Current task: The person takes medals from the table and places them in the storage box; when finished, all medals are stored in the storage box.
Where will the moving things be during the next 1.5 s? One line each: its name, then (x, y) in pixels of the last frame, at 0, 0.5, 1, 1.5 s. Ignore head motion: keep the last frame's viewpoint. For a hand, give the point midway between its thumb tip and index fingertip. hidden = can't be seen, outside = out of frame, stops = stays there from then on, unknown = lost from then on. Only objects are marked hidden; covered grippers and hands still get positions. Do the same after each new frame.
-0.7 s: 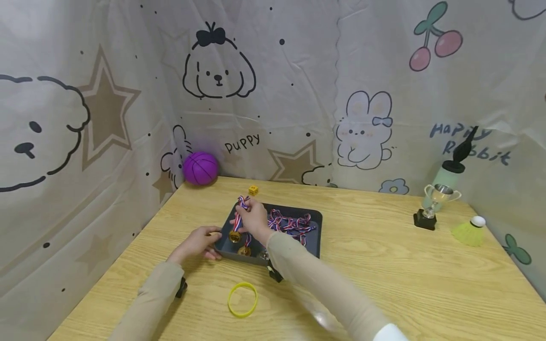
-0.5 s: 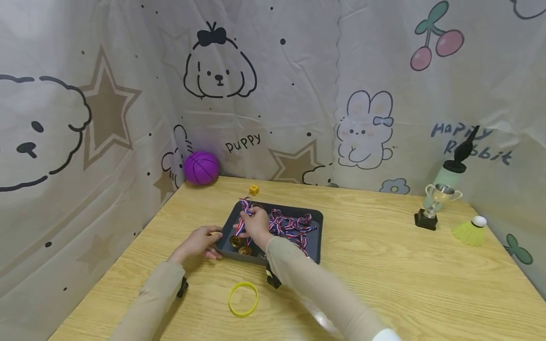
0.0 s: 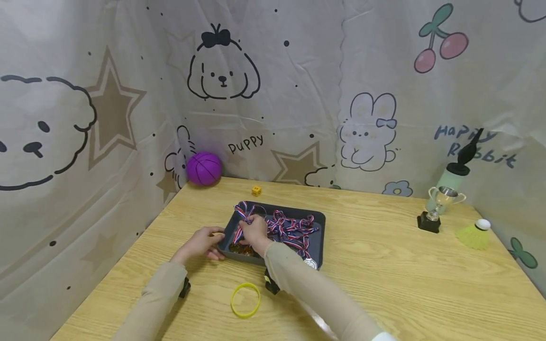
right hand: (242, 220) (245, 219) (246, 221) (258, 212)

